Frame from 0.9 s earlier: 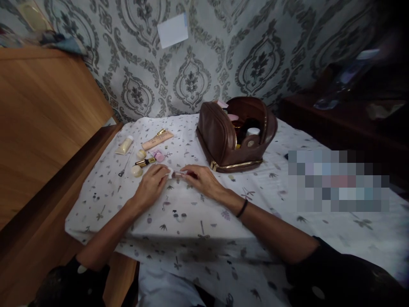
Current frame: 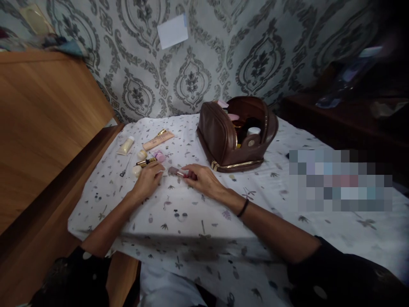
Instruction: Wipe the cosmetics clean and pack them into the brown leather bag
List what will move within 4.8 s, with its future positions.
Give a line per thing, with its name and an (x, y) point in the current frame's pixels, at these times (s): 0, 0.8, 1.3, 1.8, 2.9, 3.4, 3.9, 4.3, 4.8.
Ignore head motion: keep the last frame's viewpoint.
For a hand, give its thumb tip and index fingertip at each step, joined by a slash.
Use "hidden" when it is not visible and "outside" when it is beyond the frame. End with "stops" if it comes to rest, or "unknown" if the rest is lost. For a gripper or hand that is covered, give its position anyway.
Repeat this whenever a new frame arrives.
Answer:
white wipe: (164, 173) (164, 173) (178, 175) (182, 175) (176, 162) (179, 160) (188, 165) (191, 153) (191, 163)
mauve lip gloss tube: (182, 173) (179, 174) (188, 175) (190, 173) (183, 155) (186, 156) (214, 162) (246, 120) (241, 111)
left hand: (161, 171)/(166, 172) (163, 172)/(167, 171) (175, 173)/(180, 173) (176, 174)/(181, 172) (185, 158)/(184, 154) (190, 160)/(185, 153) (197, 170)/(197, 159) (203, 155)/(195, 147) (200, 165)/(196, 161)
right hand: (184, 179)/(181, 173) (184, 175)/(180, 173) (186, 179)/(183, 177) (185, 175)/(182, 174) (192, 159)/(190, 160) (186, 167)/(187, 163) (223, 165)/(216, 161) (266, 117)/(263, 115) (239, 102)/(235, 103)

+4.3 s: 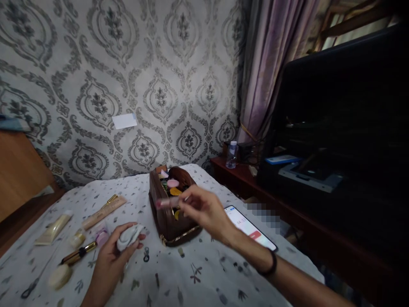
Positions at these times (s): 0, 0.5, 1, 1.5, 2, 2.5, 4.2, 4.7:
white wipe: (129, 237) (135, 243) (135, 246) (113, 228) hidden hidden hidden (101, 259)
mauve lip gloss tube: (169, 203) (173, 187) (176, 177) stops
small gold bottle: (112, 200) (112, 200) (112, 200) (112, 200) (112, 200) (112, 198) (114, 255) (117, 244)
left hand: (139, 240)/(136, 226) (144, 246)/(143, 236) (142, 246)/(142, 237) (117, 232)/(120, 220) (89, 210)/(91, 203) (116, 197)/(109, 201) unknown
right hand: (180, 202)/(179, 200) (174, 175)/(172, 175) (176, 172)/(178, 174) (123, 258)/(126, 263) (112, 272)/(109, 278) (117, 273)/(110, 278) (117, 265)/(118, 261) (123, 246)/(130, 237)

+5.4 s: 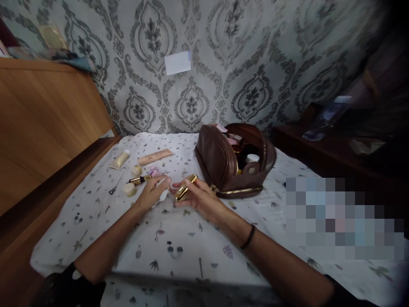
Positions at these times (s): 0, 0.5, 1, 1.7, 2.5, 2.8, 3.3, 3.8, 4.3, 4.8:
white wipe: (164, 192) (162, 189) (162, 188) (162, 189) (166, 189) (166, 188) (169, 183) (172, 189) (175, 195) (164, 187)
small gold bottle: (185, 188) (176, 190) (179, 191) (178, 189) (175, 195) (180, 187) (177, 192) (171, 203) (184, 191) (180, 187)
left hand: (173, 179)/(171, 189) (173, 182)/(175, 181) (173, 180)/(170, 182) (165, 172)/(168, 172) (173, 182)/(173, 183) (171, 179)/(172, 172) (178, 184)/(182, 183) (180, 184)/(174, 196) (182, 198)/(181, 191) (175, 183)/(168, 199)
right hand: (184, 181)/(182, 185) (172, 203)/(180, 202) (178, 200)/(178, 188) (179, 188)/(177, 193) (172, 200)/(173, 197) (183, 183)/(180, 184) (176, 193)/(183, 194) (176, 196)/(178, 187) (179, 188)/(179, 187) (183, 180)/(185, 186)

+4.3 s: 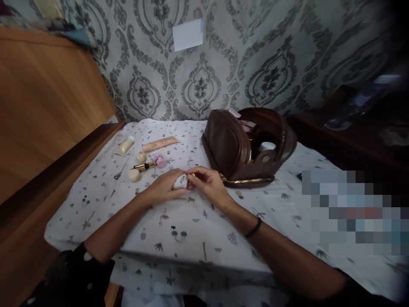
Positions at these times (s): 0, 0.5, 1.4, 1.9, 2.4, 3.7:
white wipe: (181, 182) (170, 173) (254, 161) (252, 162) (249, 161) (258, 152)
small gold bottle: (191, 177) (186, 174) (303, 177) (317, 157) (332, 134) (281, 111)
left hand: (188, 185)/(187, 178) (181, 169)/(173, 185) (231, 158)/(274, 137) (235, 161)/(264, 141) (232, 158)/(264, 140) (260, 154)/(252, 149)
right hand: (186, 174)/(185, 174) (191, 166)/(191, 173) (301, 179)/(291, 158) unknown

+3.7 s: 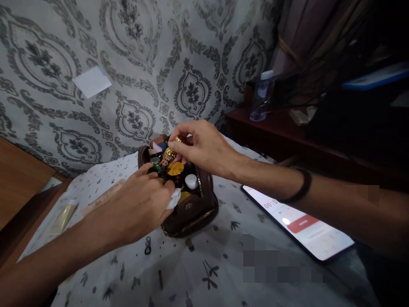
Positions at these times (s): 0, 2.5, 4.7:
white wipe: (173, 200) (131, 197) (53, 264)
left hand: (174, 202)/(166, 198) (143, 182)/(148, 174) (56, 265)/(63, 251)
right hand: (171, 144)/(169, 147) (195, 174)/(187, 182) unknown

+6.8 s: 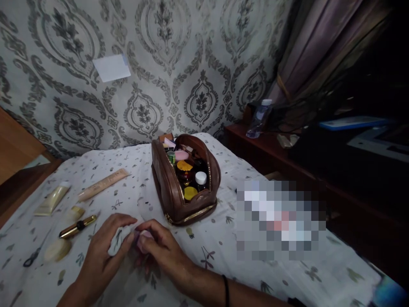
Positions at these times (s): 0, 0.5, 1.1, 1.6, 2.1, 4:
white wipe: (120, 239) (122, 236) (106, 226) (95, 258) (122, 251) hidden
pink-capped cream tube: (144, 241) (136, 250) (137, 233) (134, 232) (177, 227) (194, 179)
left hand: (132, 235)/(139, 223) (127, 225)/(131, 217) (118, 213)/(115, 212) (122, 221)/(121, 228) (130, 216)/(136, 223) (169, 215)/(187, 204)
right hand: (135, 238)/(135, 232) (132, 268)/(126, 242) (145, 233)/(135, 222) (138, 237)/(141, 226) (176, 239)/(185, 214) (199, 179)/(205, 175)

